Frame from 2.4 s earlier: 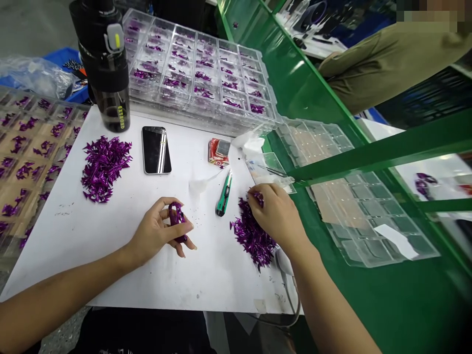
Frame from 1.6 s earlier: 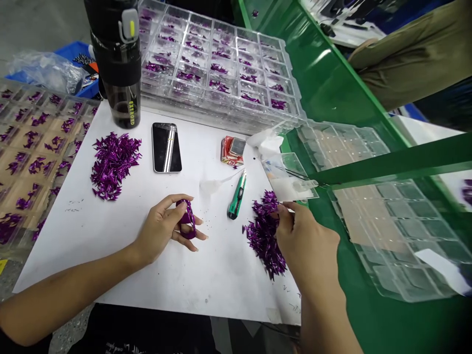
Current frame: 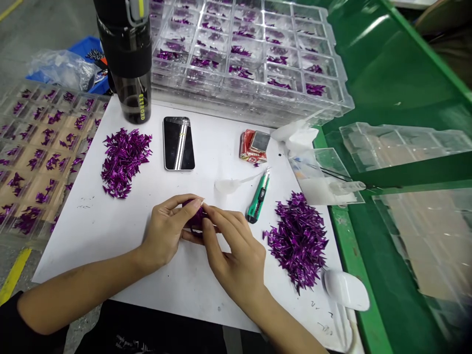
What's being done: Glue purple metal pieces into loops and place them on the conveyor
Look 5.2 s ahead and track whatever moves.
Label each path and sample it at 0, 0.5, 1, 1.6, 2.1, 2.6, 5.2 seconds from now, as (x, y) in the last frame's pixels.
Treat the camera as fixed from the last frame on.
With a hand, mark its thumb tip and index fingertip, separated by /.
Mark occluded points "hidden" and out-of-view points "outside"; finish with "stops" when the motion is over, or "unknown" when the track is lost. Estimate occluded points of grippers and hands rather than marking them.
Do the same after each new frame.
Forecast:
purple metal loop assembly: (195, 218) (199, 225) (226, 239) outside (186, 334) (184, 331) (191, 224)
left hand: (202, 197)/(201, 200) (205, 210)/(208, 210) (231, 277)/(233, 212) outside outside/(208, 335) outside/(213, 333) (215, 235)/(206, 212)
right hand: (206, 222)/(200, 205) (194, 219)/(197, 214) (217, 244)/(242, 223) outside/(196, 344) (175, 262)/(180, 280) (172, 262)/(181, 288) (219, 176)/(236, 182)

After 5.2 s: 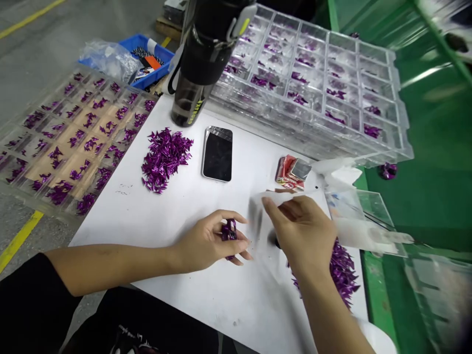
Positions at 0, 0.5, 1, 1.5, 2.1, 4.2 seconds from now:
purple metal loop assembly: (229, 236) (239, 260) (239, 260) (219, 217) (226, 219) (229, 240)
small purple metal piece: hidden (186, 162) (187, 166) (242, 210) (258, 218) hidden
left hand: (263, 253)/(245, 227) (255, 283)/(260, 268) (256, 284)/(262, 265) (244, 216)/(227, 198) (248, 231)/(236, 204) (223, 240)/(237, 238)
right hand: (264, 195)/(277, 205) (189, 166)/(188, 162) (188, 172)/(184, 164) (246, 212)/(251, 215) (254, 224)/(251, 213) unknown

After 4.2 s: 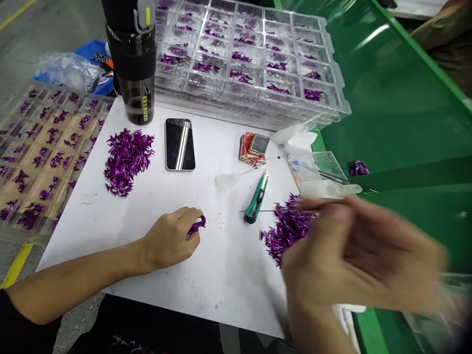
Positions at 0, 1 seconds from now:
left hand: (190, 226)/(203, 222) (199, 231)/(197, 224)

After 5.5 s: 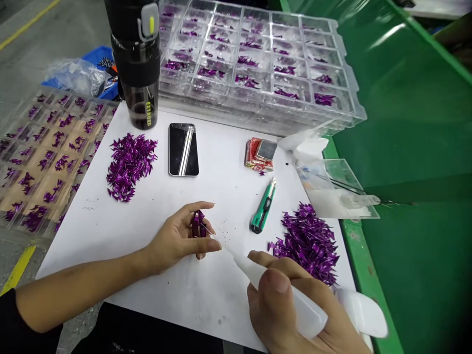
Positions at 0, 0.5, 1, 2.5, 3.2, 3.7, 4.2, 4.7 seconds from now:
purple metal loop assembly: (198, 228) (198, 228) (195, 228) (204, 251) (195, 225) (192, 226) (196, 229) (212, 239)
white glue bottle: (284, 295) (283, 297) (267, 204) (233, 194) stops
small purple metal piece: hidden hidden hidden (273, 244) (210, 217) (201, 218) hidden hidden
left hand: (224, 247)/(213, 207) (221, 243)/(213, 206) (211, 230)/(211, 207) (231, 261)/(218, 232) (198, 207)/(205, 204) (200, 209)/(201, 210) (202, 211)/(205, 211) (216, 252)/(236, 222)
right hand: (252, 266)/(265, 300) (245, 269)/(252, 294) (269, 203)/(266, 197) (270, 246)/(267, 241) (220, 221)/(218, 213) (208, 230)/(195, 217) (191, 224)/(195, 216) (207, 248)/(211, 222)

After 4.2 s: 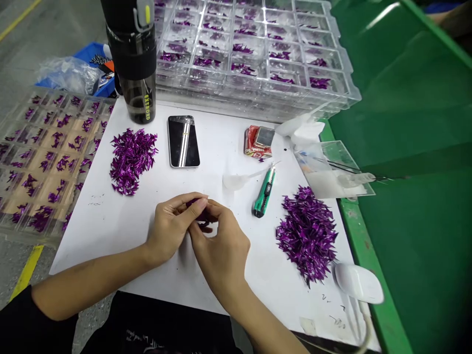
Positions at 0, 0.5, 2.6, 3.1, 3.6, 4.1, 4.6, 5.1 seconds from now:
purple metal loop assembly: (203, 216) (219, 224) (200, 210) (201, 210) (200, 208) (205, 221) stops
white glue bottle: (236, 181) (236, 181) hidden hidden (334, 230) (243, 174) stops
left hand: (208, 198)/(210, 198) (224, 236)/(241, 206) (226, 224)/(211, 198) (227, 227)/(212, 197) (223, 223)/(212, 197) (222, 235)/(218, 218) (224, 244)/(209, 226) (229, 246)/(213, 225)
right hand: (197, 212)/(200, 204) (214, 234)/(217, 208) unknown

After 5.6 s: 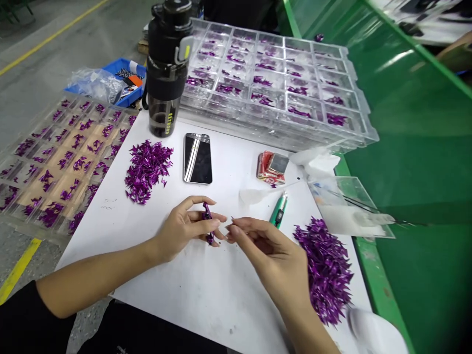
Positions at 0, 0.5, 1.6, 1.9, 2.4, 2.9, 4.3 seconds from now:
purple metal loop assembly: (209, 223) (214, 229) (214, 236) (215, 237) (212, 241) (212, 240) (213, 236)
thin metal needle tool: hidden hidden hidden hidden (423, 227) (260, 238) (253, 233)
left hand: (225, 222)/(214, 206) (228, 237)/(220, 213) (227, 249)/(221, 202) (228, 251)/(222, 210) (218, 247)/(224, 240) (208, 244)/(220, 240) (217, 247)/(217, 237)
right hand: (230, 227)/(234, 222) (232, 230)/(224, 220) (217, 237)/(213, 213) (243, 237)/(237, 218) (432, 218)/(435, 214) (275, 239)/(292, 220) (277, 234)/(295, 224)

